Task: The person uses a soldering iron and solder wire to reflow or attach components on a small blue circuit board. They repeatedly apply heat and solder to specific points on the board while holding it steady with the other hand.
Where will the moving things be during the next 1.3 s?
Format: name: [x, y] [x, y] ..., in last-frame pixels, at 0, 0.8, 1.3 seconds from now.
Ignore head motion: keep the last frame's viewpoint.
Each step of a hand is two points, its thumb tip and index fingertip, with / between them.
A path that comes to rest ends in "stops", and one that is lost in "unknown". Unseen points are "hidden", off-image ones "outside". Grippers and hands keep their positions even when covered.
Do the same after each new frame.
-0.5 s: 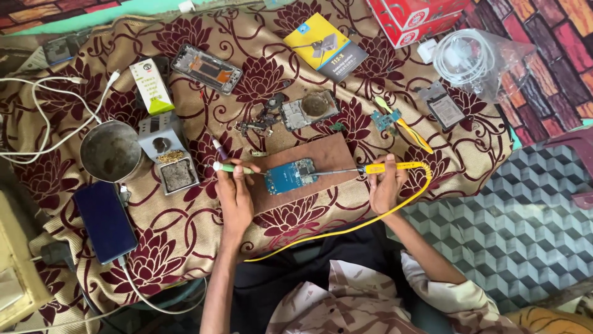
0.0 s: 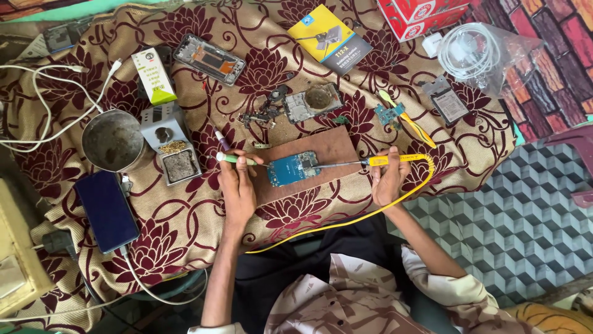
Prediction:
yellow soldering iron: [377, 161] [375, 161] [370, 150]
right hand: [395, 144]/[381, 155] [388, 145]/[378, 154] [382, 133]/[376, 140]

